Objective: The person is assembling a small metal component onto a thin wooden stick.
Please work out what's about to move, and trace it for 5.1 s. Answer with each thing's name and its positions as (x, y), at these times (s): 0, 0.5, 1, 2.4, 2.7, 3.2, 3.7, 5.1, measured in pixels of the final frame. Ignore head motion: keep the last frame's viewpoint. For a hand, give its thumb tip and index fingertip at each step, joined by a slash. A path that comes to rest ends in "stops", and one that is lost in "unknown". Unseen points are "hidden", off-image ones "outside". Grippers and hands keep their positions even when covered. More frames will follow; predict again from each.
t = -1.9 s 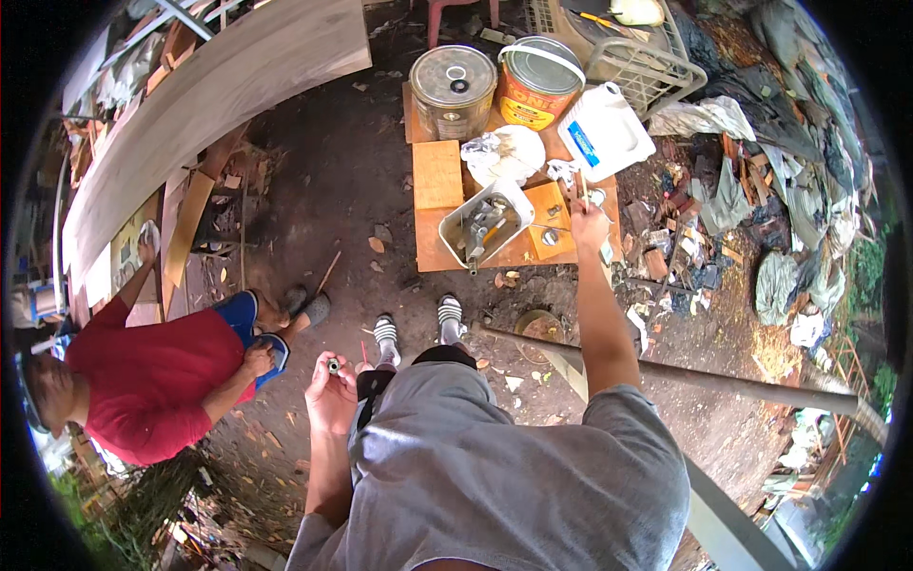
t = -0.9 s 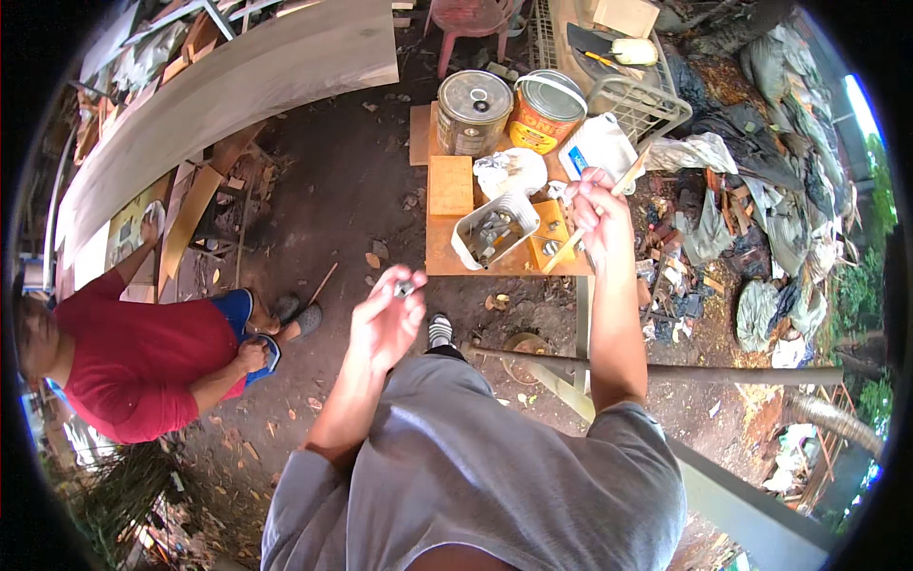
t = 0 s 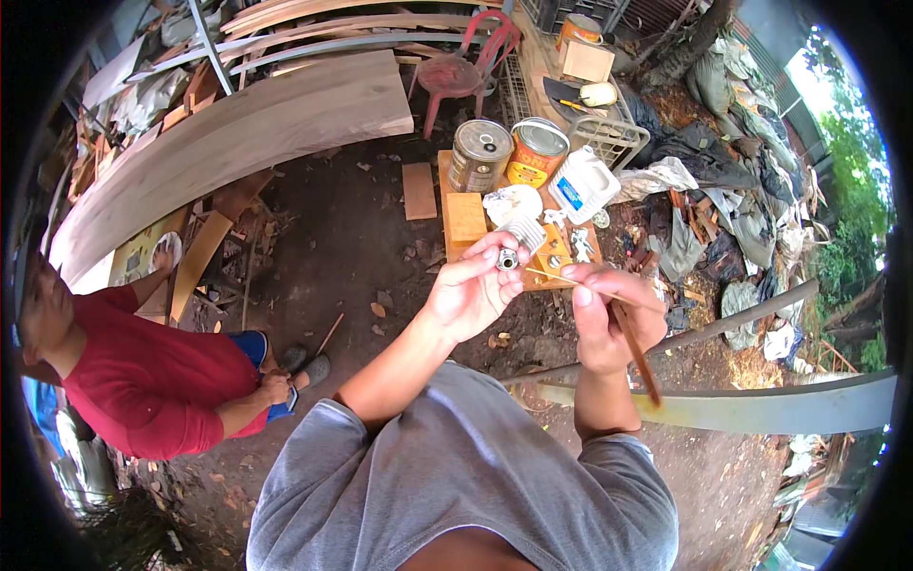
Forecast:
small metal nozzle: (508, 258) (508, 265) (511, 262) (564, 253) (581, 258) (584, 263) (571, 252) (571, 254)
flat pointed wooden stick: (632, 340) (560, 333) (576, 315) (653, 357) (646, 371) (615, 341) stops
very thin wooden skewer: (588, 287) (586, 278) (583, 269) (648, 305) (654, 322) hidden hidden (629, 290)
left hand: (490, 249)/(510, 242) (489, 254)/(511, 246) (490, 252)/(513, 244) (545, 252)/(564, 229) (562, 257)/(579, 234) (567, 265)/(583, 242) (555, 252)/(571, 231) (552, 243)/(575, 235)
right hand: (581, 289)/(592, 279) (531, 294)/(531, 279) (545, 269)/(543, 259) (625, 289)/(631, 278) (633, 300)/(640, 291) (610, 292)/(612, 282) (602, 289)/(611, 275) (599, 285)/(606, 269)

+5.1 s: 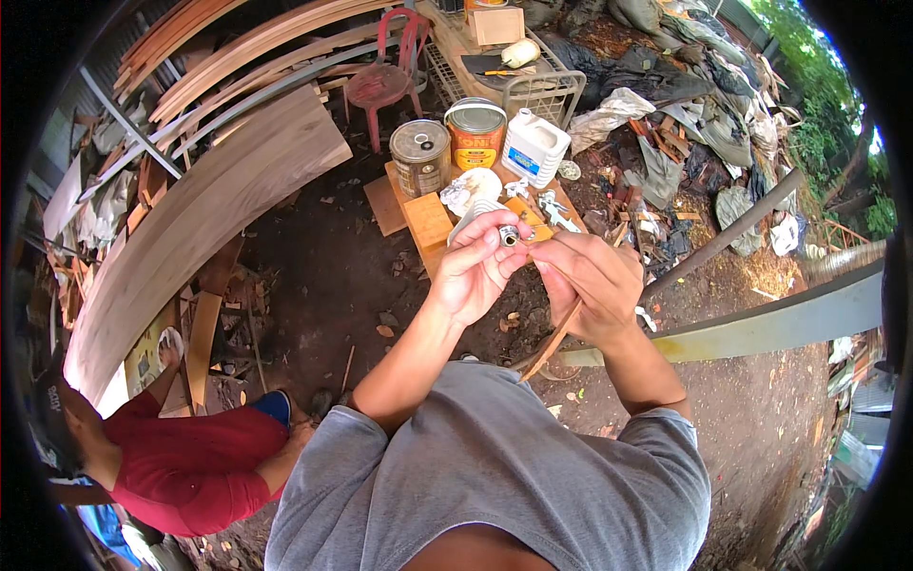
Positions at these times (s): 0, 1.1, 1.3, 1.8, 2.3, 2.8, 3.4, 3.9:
small metal nozzle: (509, 237) (515, 226) (510, 227) (492, 218) (493, 215) (492, 220) stops
flat pointed wooden stick: (568, 321) (565, 308) (563, 286) (584, 304) (567, 306) (548, 267) (583, 303) (548, 276)
very thin wooden skewer: (573, 258) (567, 257) (566, 257) (595, 252) (573, 259) (563, 207) (582, 243) hidden
left hand: (485, 233)/(508, 215) (492, 224)/(511, 203) (487, 224)/(506, 204) (467, 216)/(487, 192) (468, 215)/(485, 191) (468, 218)/(485, 199) (460, 213)/(482, 192) (460, 213)/(483, 195)
right hand: (541, 263)/(538, 247) (548, 252)/(546, 241) (541, 252)/(534, 232) (547, 238)/(543, 226) (536, 240)/(533, 228) (524, 227)/(518, 213) (545, 230)/(542, 222) (518, 245)/(508, 223)

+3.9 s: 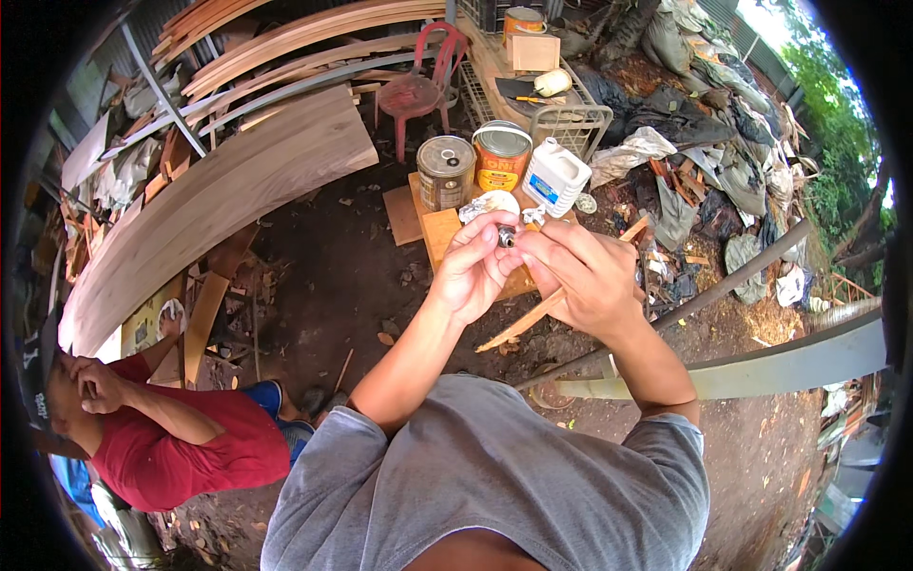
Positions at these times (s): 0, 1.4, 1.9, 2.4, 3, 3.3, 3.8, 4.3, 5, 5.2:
small metal nozzle: (506, 237) (481, 230) (463, 224) (467, 223) (475, 232) (506, 239) (536, 245) (525, 243) (517, 232) (520, 230)
flat pointed wooden stick: (559, 295) (552, 288) (551, 296) (520, 275) (592, 268) (600, 290) (588, 317) (577, 295) (571, 301) (558, 289)
very thin wooden skewer: hidden (567, 237) (564, 246) (571, 236) (579, 225) (600, 250) (594, 269) (590, 249) (585, 273) (588, 272)
left hand: (484, 228)/(507, 215) (456, 221)/(480, 211) (435, 216)/(460, 205) (444, 215)/(467, 203) (451, 220)/(475, 213) (484, 227)/(507, 220) (515, 235)/(537, 227) (506, 232)/(529, 224) (494, 221)/(520, 214) (498, 226)/(521, 210)
right hand: (535, 264)/(529, 242) (527, 238)/(525, 225) (525, 235)/(519, 225) (502, 245)/(489, 222) (548, 226)/(542, 218) (571, 244)/(566, 237) (575, 263)/(576, 252) (559, 249)/(557, 244) (552, 254)/(555, 240) (545, 247)/(544, 236)

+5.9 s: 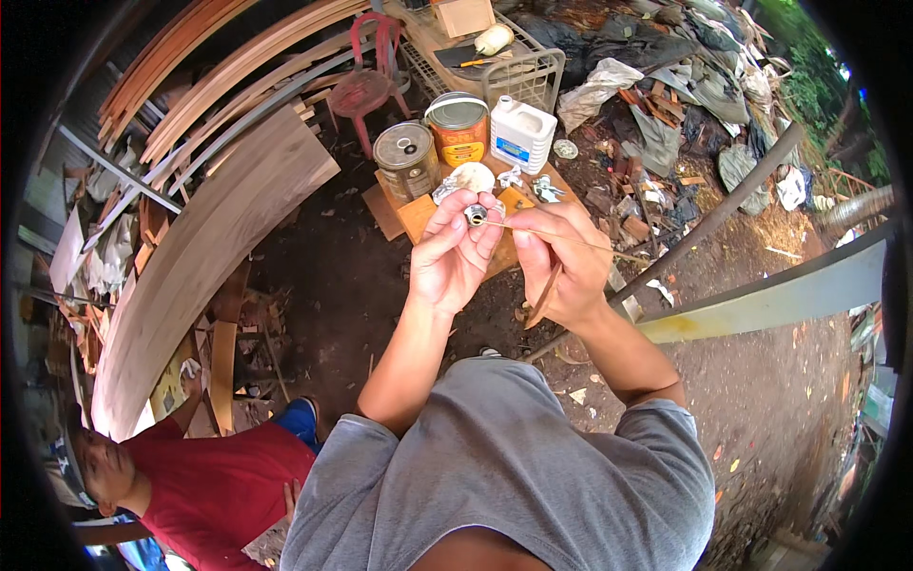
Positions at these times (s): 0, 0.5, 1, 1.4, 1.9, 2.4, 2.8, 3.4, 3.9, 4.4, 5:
small metal nozzle: (475, 216) (473, 217) (479, 220) (480, 215) (468, 223) (467, 227) (471, 223) (444, 220) (408, 239) (402, 245) (390, 245)
flat pointed wooden stick: (545, 291) (569, 291) (540, 288) (536, 261) (535, 283) (561, 308) (536, 289) (594, 247) (543, 278) (463, 306) (479, 290)
very thin wooden skewer: (565, 240) (581, 240) (538, 251) (536, 229) (524, 251) (573, 250) (531, 257) (566, 202) (488, 226) (463, 274) (464, 235)
left hand: (452, 222)/(463, 195) (451, 222)/(461, 196) (455, 218)/(474, 197) (459, 218)/(483, 192) (443, 223)/(470, 202) (439, 221)/(474, 209) (443, 216)/(476, 207) (416, 218)/(450, 205) (386, 236)/(413, 221) (377, 252)/(399, 223) (370, 251)/(388, 225)
right hand: (519, 233)/(516, 221) (534, 229)/(530, 216) (510, 243)/(503, 230) (511, 236)/(502, 212) (507, 238)/(500, 225) (521, 240)/(516, 229) (507, 241)/(498, 232) (529, 207)/(522, 202) (474, 229)/(467, 221) (420, 262)/(406, 251) (421, 243)/(413, 234)

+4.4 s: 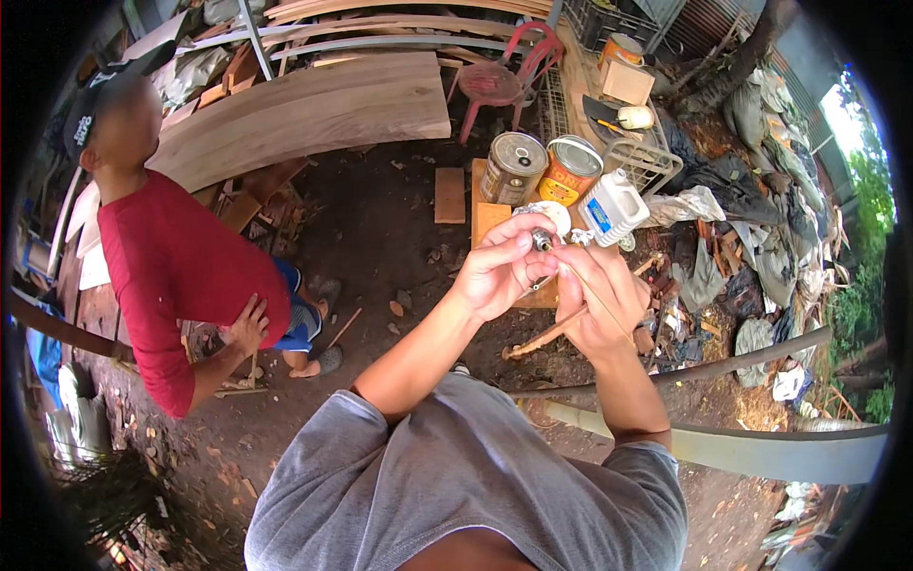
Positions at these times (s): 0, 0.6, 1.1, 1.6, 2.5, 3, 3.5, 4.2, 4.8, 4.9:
small metal nozzle: (542, 240) (528, 233) (479, 243) (415, 332) (413, 345) (423, 336) (435, 345) (369, 424) (375, 455) (371, 464)
flat pointed wooden stick: (578, 315) (602, 311) (587, 289) (592, 337) (599, 265) (607, 304) (535, 368) (521, 382) (471, 433) (465, 420)
very thin wooden skewer: (593, 293) (615, 266) (593, 259) (595, 329) (586, 254) hidden hidden hidden hidden hidden
left hand: (520, 232)/(549, 222) (510, 226)/(535, 216) (467, 244)/(484, 235) (406, 328)/(415, 324) (405, 345)/(410, 337) (417, 335)/(424, 328) (427, 344)/(435, 336) (361, 428)/(365, 410) (366, 461)/(370, 444) (361, 469)/(364, 453)
right hand: (562, 263)/(565, 248) (578, 251)/(579, 240) (565, 256)/(565, 253) (581, 339)/(584, 344) (586, 257)/(587, 259) (603, 298)/(600, 305) (529, 370)/(531, 376) (515, 380)/(516, 388) (456, 435)/(450, 417) (459, 426)/(450, 403)

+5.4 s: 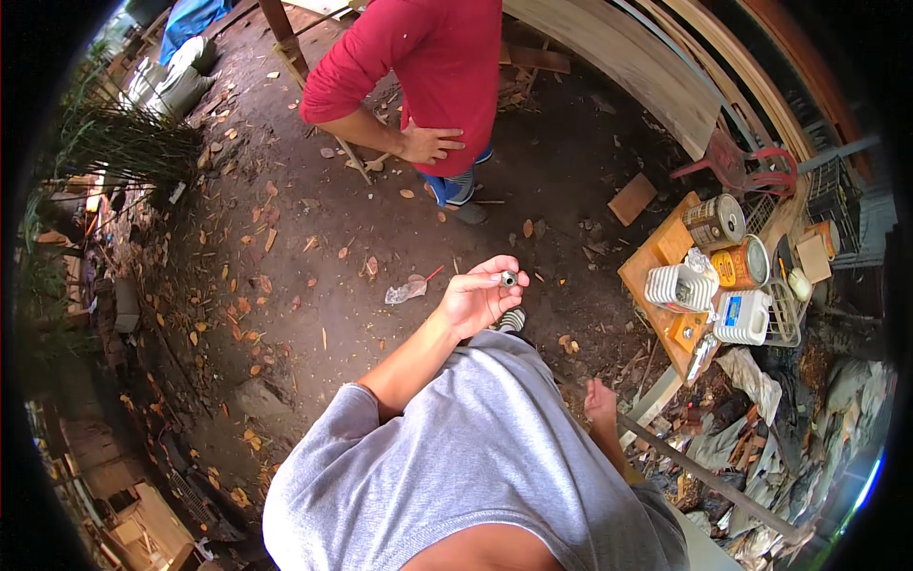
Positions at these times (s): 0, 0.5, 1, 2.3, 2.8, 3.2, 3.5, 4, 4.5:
small metal nozzle: (506, 278) (523, 270) (534, 264) (567, 252) (584, 243) (588, 253) (582, 264) (569, 245) (571, 261)
flat pointed wooden stick: (618, 316) (634, 309) (653, 332) (649, 331) (649, 337) (672, 337) (671, 341) (677, 336) (676, 332)
left hand: (497, 276)/(512, 265) (509, 267)/(524, 257) (521, 261)/(535, 251) (562, 250)/(574, 238) (582, 244)/(593, 238) (588, 256)/(595, 249) (584, 269)/(589, 259) (557, 247)/(575, 230) (553, 258)/(579, 245)
right hand: (599, 384)/(596, 379) (624, 303)/(612, 302) (617, 305)/(603, 290) (603, 291)/(603, 276) (612, 281)/(615, 268) (632, 285)/(620, 274) (630, 292)/(617, 282) (657, 310)/(639, 300) (658, 305)/(637, 297)

